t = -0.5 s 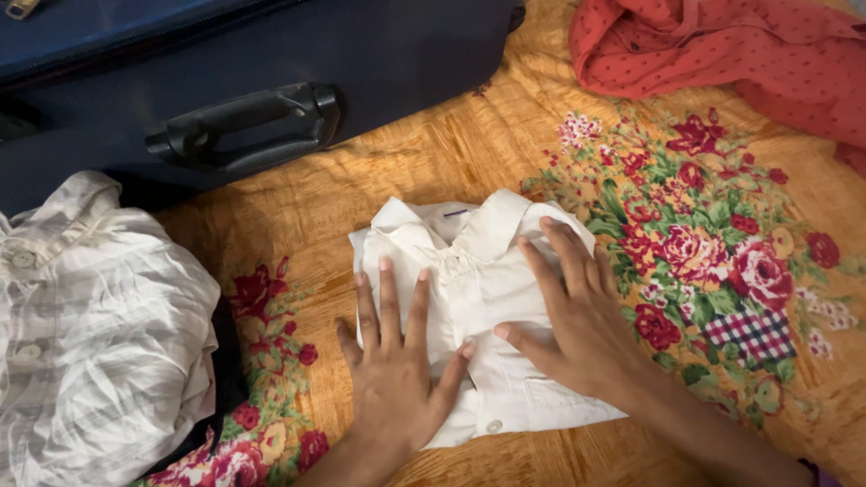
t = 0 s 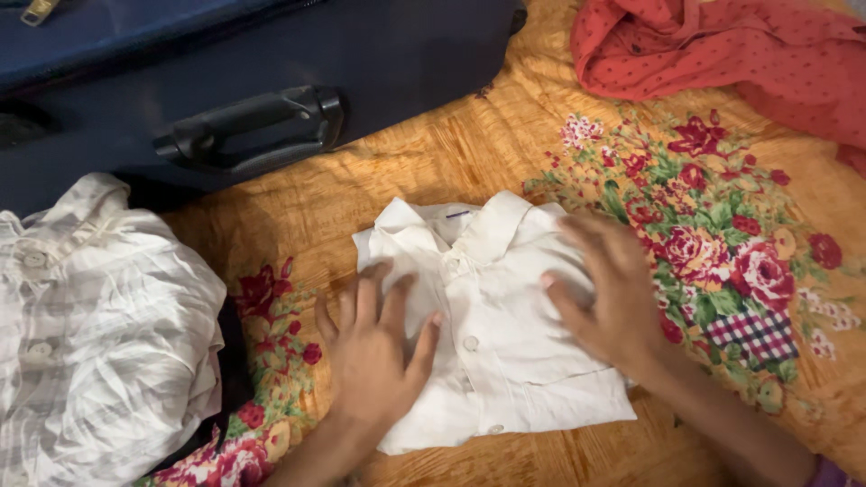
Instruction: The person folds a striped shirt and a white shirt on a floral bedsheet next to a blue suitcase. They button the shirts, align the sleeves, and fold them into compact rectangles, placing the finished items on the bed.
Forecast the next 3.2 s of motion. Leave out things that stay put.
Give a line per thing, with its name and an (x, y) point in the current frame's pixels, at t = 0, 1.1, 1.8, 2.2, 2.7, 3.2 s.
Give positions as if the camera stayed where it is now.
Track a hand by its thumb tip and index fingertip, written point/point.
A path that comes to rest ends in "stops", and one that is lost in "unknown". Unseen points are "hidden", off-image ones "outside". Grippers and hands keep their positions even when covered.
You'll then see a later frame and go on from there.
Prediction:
left hand: (437, 324)/(408, 274) (436, 318)/(433, 279) (437, 269)/(436, 256) (426, 260)/(441, 251) (443, 269)/(454, 244) (442, 275)/(445, 253)
right hand: (553, 279)/(566, 225) (522, 308)/(517, 294) (450, 251)/(477, 247) (445, 266)/(456, 242) (458, 260)/(464, 250) (444, 261)/(462, 254)

